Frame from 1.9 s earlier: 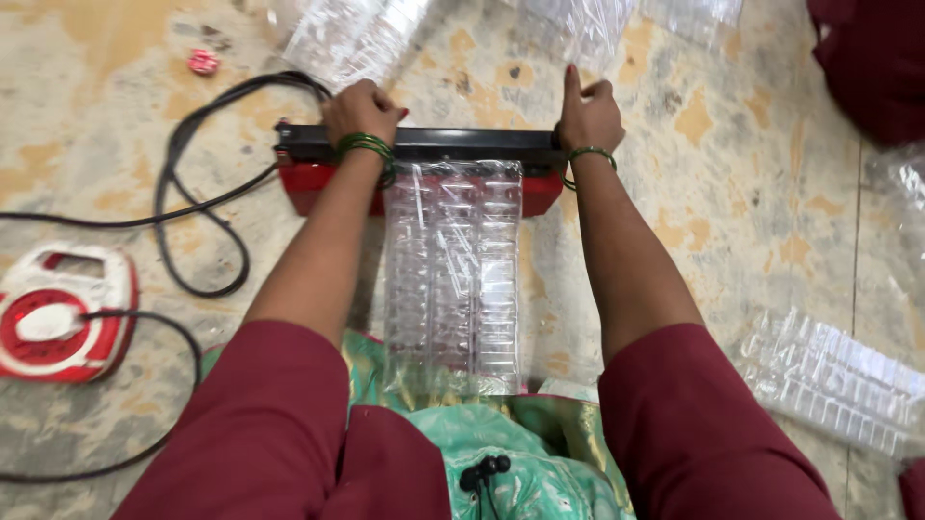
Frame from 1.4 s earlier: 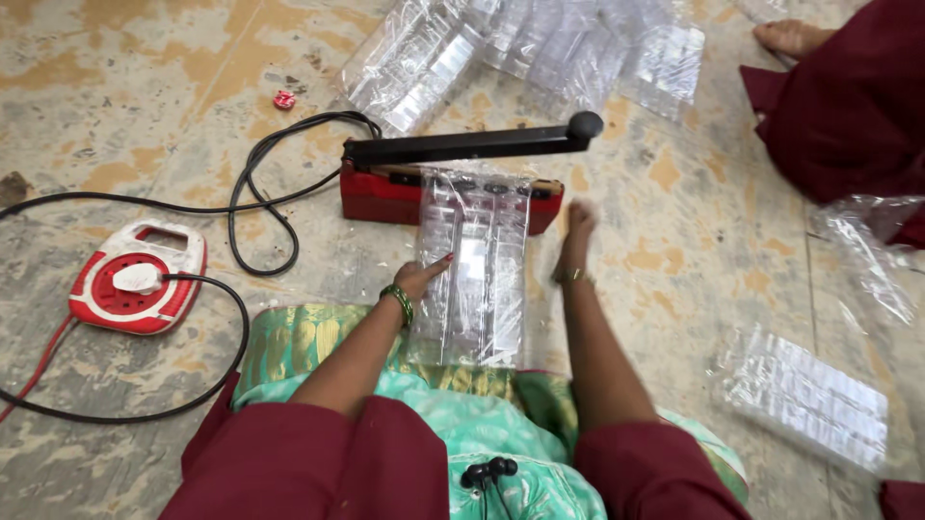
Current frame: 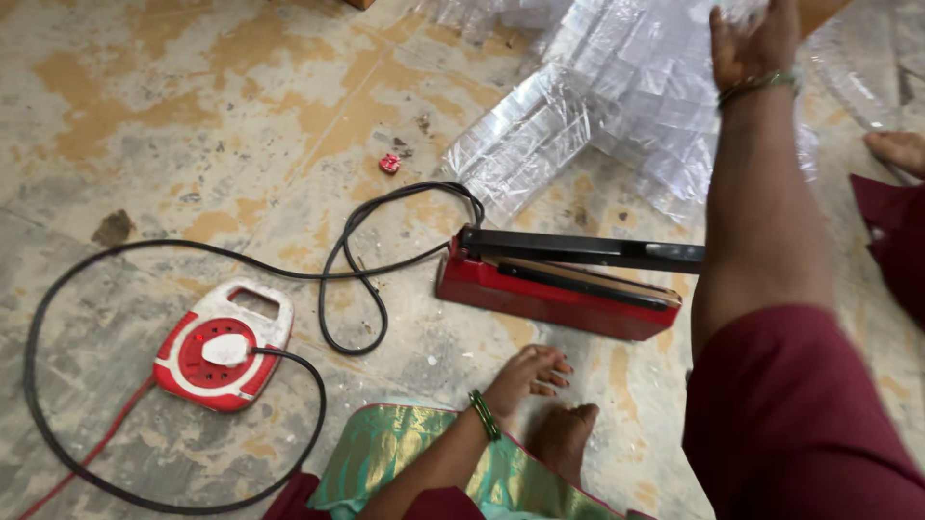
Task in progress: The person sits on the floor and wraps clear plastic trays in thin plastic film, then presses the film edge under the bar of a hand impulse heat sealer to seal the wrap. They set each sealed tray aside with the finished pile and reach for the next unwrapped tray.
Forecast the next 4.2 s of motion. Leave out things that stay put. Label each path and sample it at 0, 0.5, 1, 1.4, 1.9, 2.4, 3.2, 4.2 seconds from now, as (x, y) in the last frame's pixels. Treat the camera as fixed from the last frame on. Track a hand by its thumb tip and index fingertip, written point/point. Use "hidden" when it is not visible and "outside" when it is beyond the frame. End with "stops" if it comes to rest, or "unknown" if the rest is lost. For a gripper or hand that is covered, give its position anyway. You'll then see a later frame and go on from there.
clear plastic trays in film: (658, 58) (685, 159) (685, 159) (685, 159) hidden hidden hidden hidden
clear plastic trays in film: outside outside outside outside outside outside (715, 508) (719, 387)
left hand: (543, 351)/(556, 355) (520, 360)/(522, 356) (463, 367)/(454, 357) (460, 377)/(451, 361) (591, 447)/(583, 348) (684, 440)/(695, 430) (709, 424)/(709, 417) (732, 235)/(712, 220)
right hand: outside (723, 311)/(706, 283) outside (786, 495)/(774, 506) outside outside (690, 510)/(726, 458) (692, 469)/(682, 445)

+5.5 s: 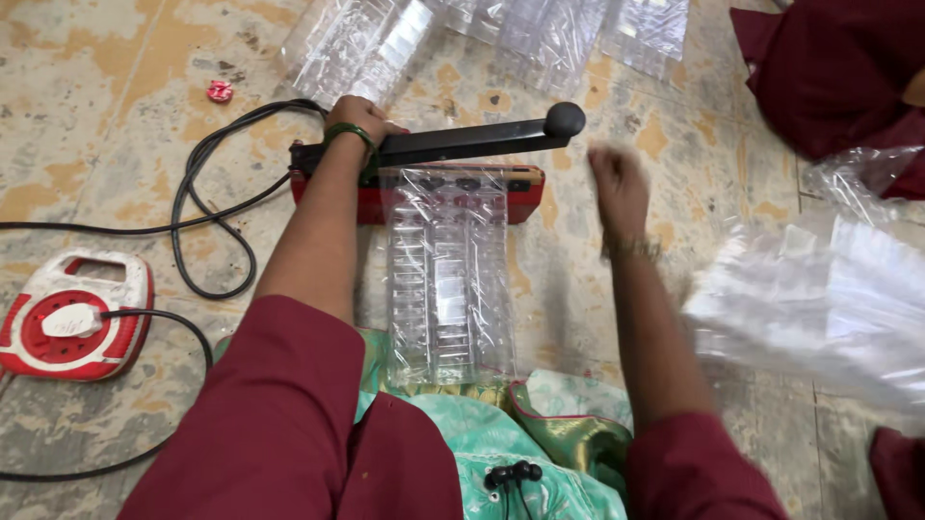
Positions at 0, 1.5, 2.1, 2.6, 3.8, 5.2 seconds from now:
clear plastic trays in film: (809, 303) (809, 303) (809, 303) (809, 303) (809, 303) (705, 414)
left hand: (408, 135)/(383, 127) (409, 101)/(345, 72) (400, 88)/(342, 71) (416, 265)/(392, 276) (452, 281)/(454, 286) (358, 295)/(358, 291)
right hand: (581, 163)/(582, 161) (543, 125)/(530, 150) (555, 124)/(550, 134) (486, 345)/(486, 316) unknown

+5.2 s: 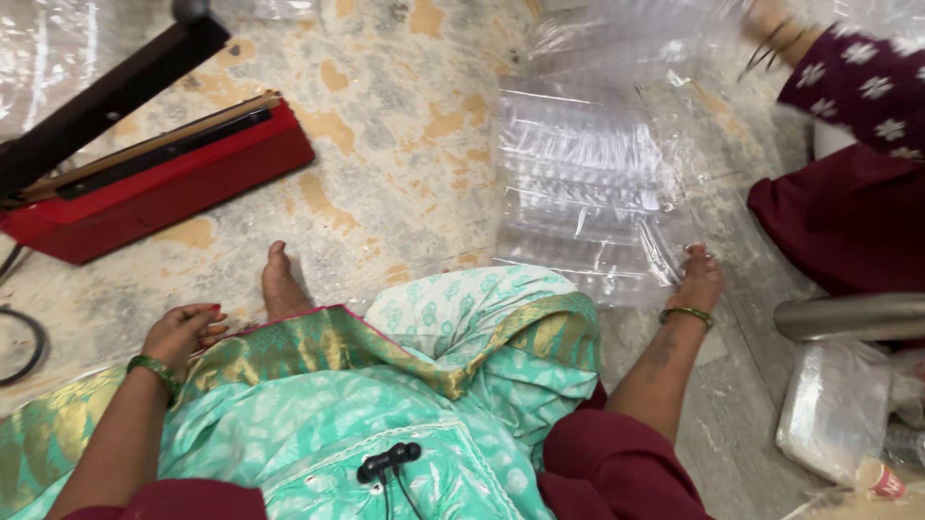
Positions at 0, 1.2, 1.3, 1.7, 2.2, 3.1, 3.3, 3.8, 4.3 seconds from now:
clear plastic trays in film: (590, 253) (313, 245) (308, 240) (335, 229) (477, 140) (377, 150) (382, 171) (302, 240) (274, 242)
left hand: (216, 307)/(220, 303) (266, 203)/(238, 177) (234, 186)/(205, 162) (298, 214)/(277, 137) (302, 109)/(341, 110) outside (287, 19)/(272, 16) (159, 122)/(143, 126) (147, 112)/(130, 124)
right hand: (703, 237)/(693, 244) (426, 228)/(441, 202) (464, 190)/(476, 174) (489, 182)/(500, 175) (439, 264)/(456, 204) (435, 218)/(425, 213) (438, 222)/(429, 219) (366, 271)/(359, 269) (349, 117)/(361, 99)

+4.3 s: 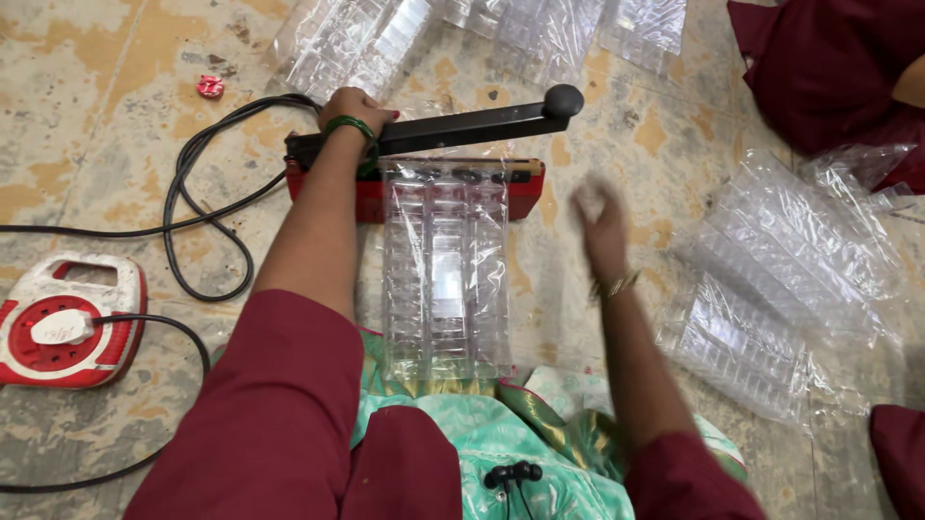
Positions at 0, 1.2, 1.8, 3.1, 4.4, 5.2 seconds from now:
clear plastic trays in film: (445, 272) (443, 283) (443, 283) (466, 261) outside hidden
clear plastic trays in film: (792, 253) (792, 253) (792, 253) (792, 253) (792, 253) (790, 452)
left hand: (400, 116)/(378, 117) (392, 118)/(355, 106) (387, 117)/(350, 105) (453, 295)/(429, 261) (435, 280)/(449, 277) (381, 279)/(390, 278)
right hand: (568, 202)/(579, 187) (535, 83)/(534, 126) (533, 82)/(537, 120) (510, 318)/(499, 311) outside (865, 407)/(853, 408)

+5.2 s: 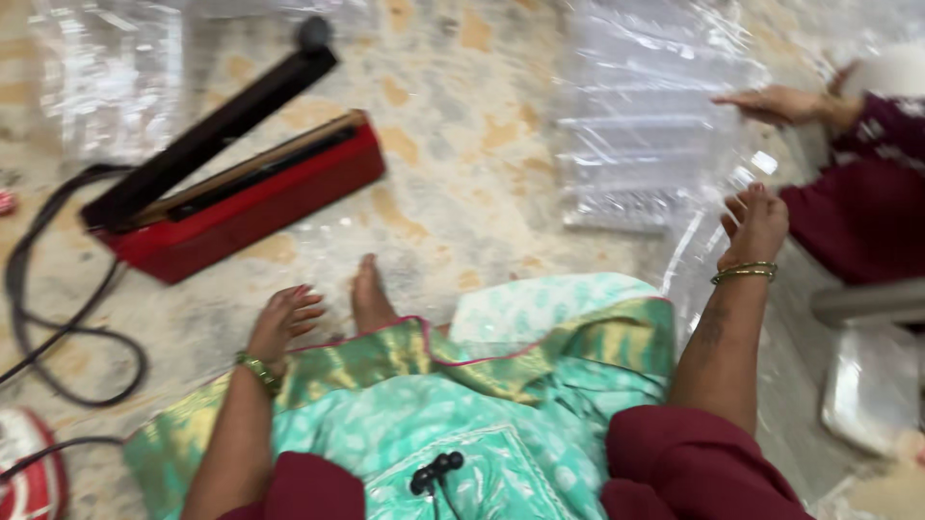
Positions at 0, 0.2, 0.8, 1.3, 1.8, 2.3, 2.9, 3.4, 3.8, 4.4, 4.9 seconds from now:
clear plastic trays in film: (643, 137) (643, 137) (626, 149) (654, 127) (504, 216) (532, 281) (499, 253) (495, 242) (437, 214) (427, 186) (339, 269)
clear plastic trays in film: (705, 253) (686, 279) (695, 278) stops
left hand: (291, 294)/(305, 289) (292, 309)/(295, 307) (278, 333)/(277, 331) (282, 323)/(284, 319) (342, 306)/(296, 250) (517, 354)/(479, 276) (429, 199)/(412, 207) (464, 186)/(454, 177) (479, 11)/(463, 20) (358, 43)/(341, 46) (210, 146)/(194, 157)
right hand: (750, 181)/(745, 187) (760, 212)/(751, 227) (690, 163)/(699, 181) (783, 94)/(774, 98) (573, 119)/(577, 146) (606, 149)/(587, 172) (622, 169)/(646, 141) (613, 189)/(590, 156) (460, 276)/(451, 239) (476, 217)/(469, 218) (397, 276)/(392, 267)

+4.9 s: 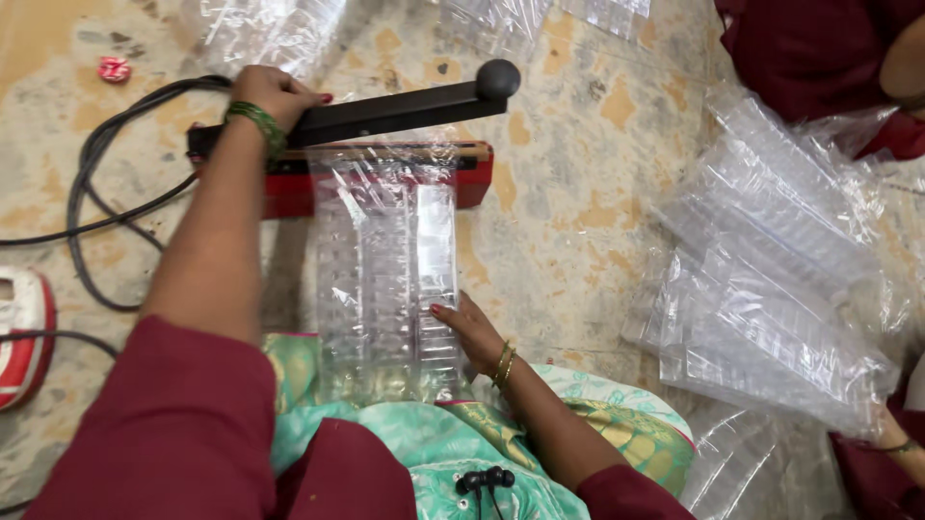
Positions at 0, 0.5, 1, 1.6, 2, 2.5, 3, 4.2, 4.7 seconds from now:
clear plastic trays in film: (387, 274) (401, 264) (404, 276) (404, 276) (404, 276) (404, 276) (409, 247) outside outside
left hand: (325, 102)/(304, 105) (347, 85)/(326, 91) (347, 112)/(334, 110) (345, 88)/(304, 84) (343, 88)/(304, 84) (339, 90)/(287, 62) (389, 259)/(362, 236) (358, 251)/(378, 242) (382, 268)/(400, 260)
right hand: (439, 309)/(436, 293) outside/(556, 1) (503, 76)/(505, 93) (506, 67)/(513, 85) (509, 64)/(514, 85) (513, 53)/(521, 76) (481, 231)/(483, 220) (469, 70)/(461, 66) outside

